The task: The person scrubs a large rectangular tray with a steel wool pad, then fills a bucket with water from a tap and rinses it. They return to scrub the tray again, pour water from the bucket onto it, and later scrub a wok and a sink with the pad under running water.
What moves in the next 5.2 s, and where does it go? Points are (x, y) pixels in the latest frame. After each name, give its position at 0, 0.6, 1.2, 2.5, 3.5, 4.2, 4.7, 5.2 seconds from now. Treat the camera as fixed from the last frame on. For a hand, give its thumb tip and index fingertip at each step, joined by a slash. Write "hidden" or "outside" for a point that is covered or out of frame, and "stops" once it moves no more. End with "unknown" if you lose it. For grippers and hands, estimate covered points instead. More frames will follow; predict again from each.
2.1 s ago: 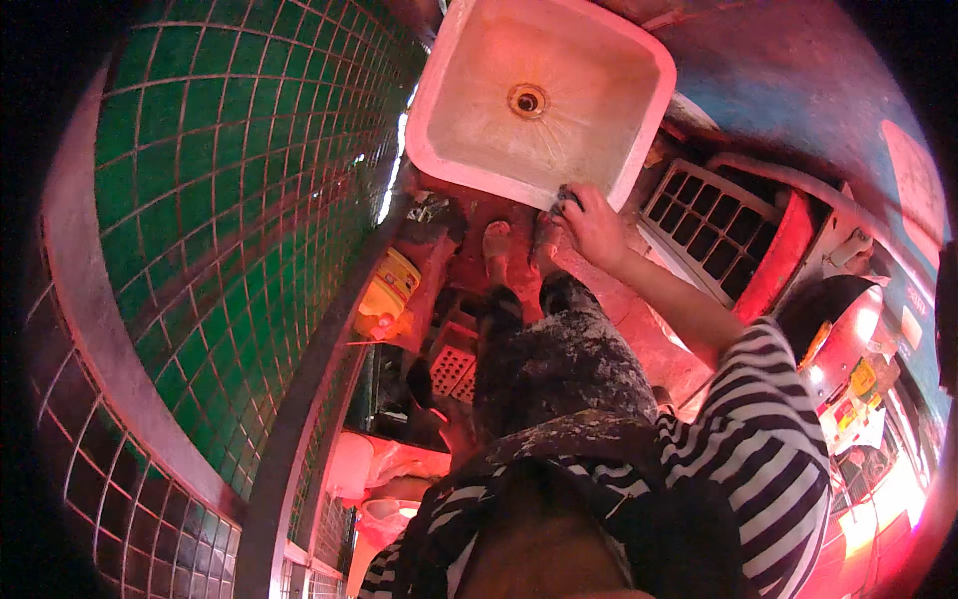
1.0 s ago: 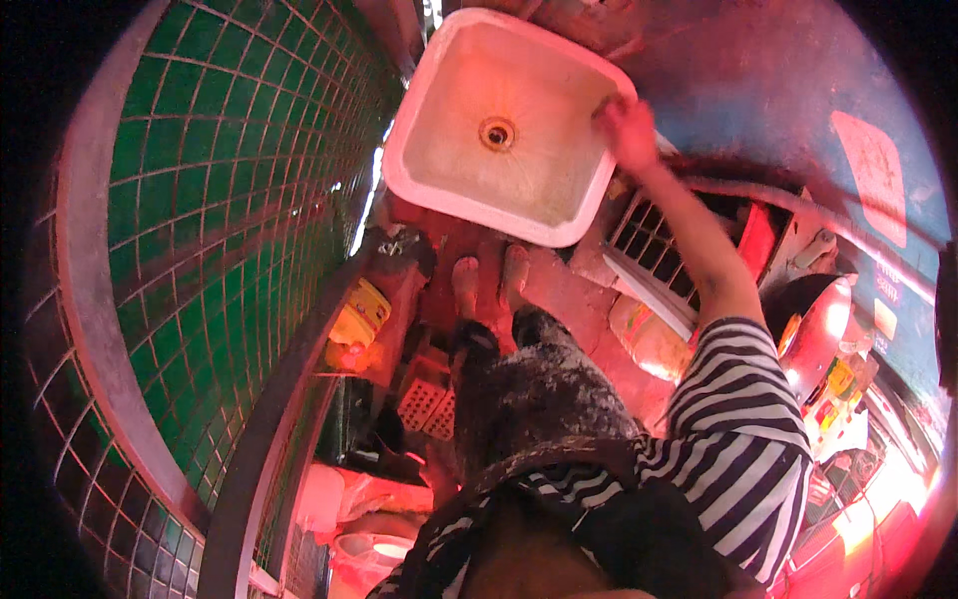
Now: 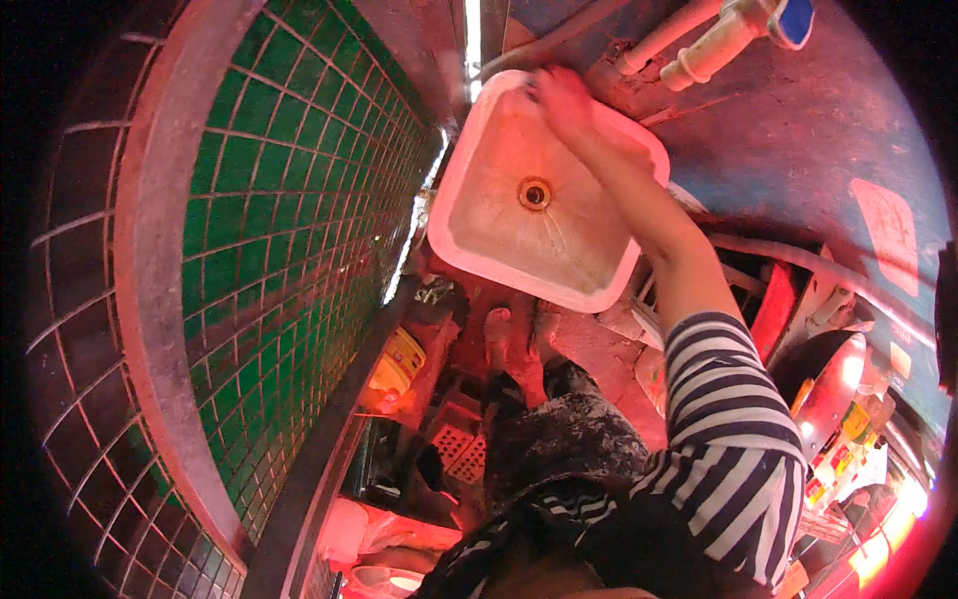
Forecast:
steel wool pad: (533, 87) (508, 79) (522, 184) (529, 97) (601, 181) (512, 135) (507, 117) (467, 110)
metal wok spatula: (440, 487) (439, 493) (449, 493) (457, 497) (469, 502) (453, 498) (443, 492) (427, 487)
left hand: (463, 486)/(476, 497) (464, 491)/(477, 502) (470, 494)/(483, 505) (482, 501)/(493, 515) (492, 504)/(502, 516) (478, 503)/(489, 516) (464, 500)/(473, 513) (456, 500)/(465, 512)
right hand: (535, 88)/(543, 85) (488, 81)/(503, 81) (522, 174)/(527, 167) (568, 126)/(560, 122) (589, 173)/(595, 167) (506, 135)/(516, 135) (492, 135)/(495, 136) (459, 122)/(472, 116)

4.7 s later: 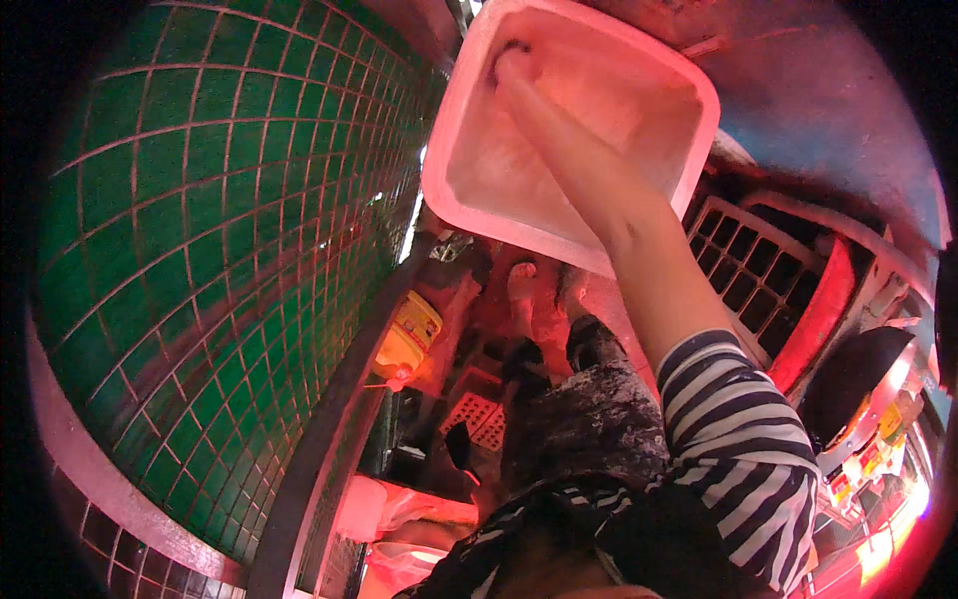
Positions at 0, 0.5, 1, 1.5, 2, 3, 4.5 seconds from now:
steel wool pad: (509, 54) (456, 47) (442, 113) (483, 20) (504, 212) hidden (649, 62)
metal wok spatula: (465, 466) (449, 461) (457, 470) (441, 465) (429, 429) (557, 152) (447, 411)
left hand: (487, 474)/(497, 487) (479, 475)/(488, 487) (480, 474)/(488, 485) (468, 477)/(475, 486) (447, 441)/(451, 449) (556, 166)/(596, 189) (479, 419)/(485, 439)
right hand: (493, 75)/(498, 77) (447, 62)/(463, 54) (448, 100)/(467, 94) (463, 49)/(492, 36) (513, 225)/(514, 208) unknown

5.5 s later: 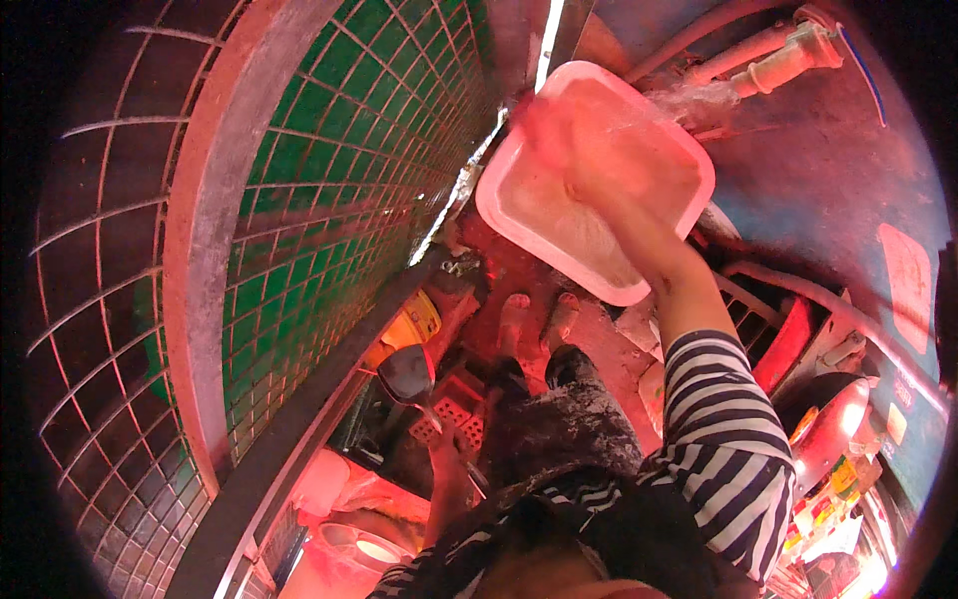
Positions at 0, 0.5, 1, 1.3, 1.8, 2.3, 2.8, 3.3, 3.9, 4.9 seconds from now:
steel wool pad: (521, 114) (540, 260) (602, 287) (603, 119) (579, 100) (584, 98) (611, 101) (663, 190) (612, 201) (583, 110)
metal wok spatula: (425, 409) (419, 413) (422, 417) (421, 418) (420, 422) (425, 427) (421, 433) (423, 418) (413, 421) (416, 426)
left hand: (448, 420)/(453, 440) (443, 424)/(450, 442) (444, 425)/(451, 446) (444, 426)/(449, 446) (445, 431)/(450, 445) (455, 434)/(465, 450) (461, 447)/(463, 460) (448, 434)/(453, 450) (445, 436)/(446, 448) (453, 444)/(457, 455)
right hand: (507, 137)/(500, 129) (553, 275)/(547, 263) (616, 305)/(606, 298) (613, 84)/(594, 94) (567, 98)/(571, 97) (580, 104)/(580, 99) (622, 119)/(617, 111) (658, 193)/(659, 185) (616, 171)/(621, 168) (593, 124)/(591, 113)

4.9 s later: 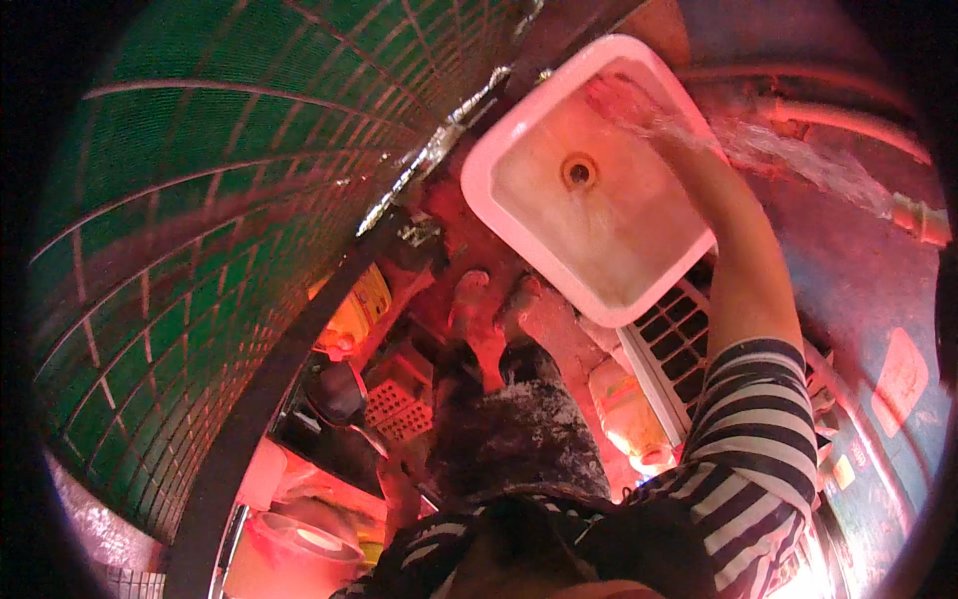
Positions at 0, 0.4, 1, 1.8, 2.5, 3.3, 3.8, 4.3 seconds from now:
steel wool pad: (597, 90) (603, 97) (556, 108) (549, 117) (507, 184) (530, 126) (487, 172) (634, 151)
metal wok spatula: (361, 430) (365, 425) (349, 425) (352, 411) (349, 412) (343, 423) (350, 415) (342, 421)
left hand: (401, 451)/(406, 463) (403, 444)/(405, 464) (382, 447)/(388, 468) (381, 440)/(388, 461) (388, 438)/(391, 460) (383, 445)/(388, 470) (384, 437)/(387, 462) (379, 445)/(387, 468)
right hand: (606, 108)/(605, 95) (635, 141)/(636, 130) (574, 99)/(572, 96) (564, 111)/(563, 115) (503, 175)/(510, 172) (538, 109)/(522, 111) (486, 169)/(482, 164) (602, 151)/(597, 143)

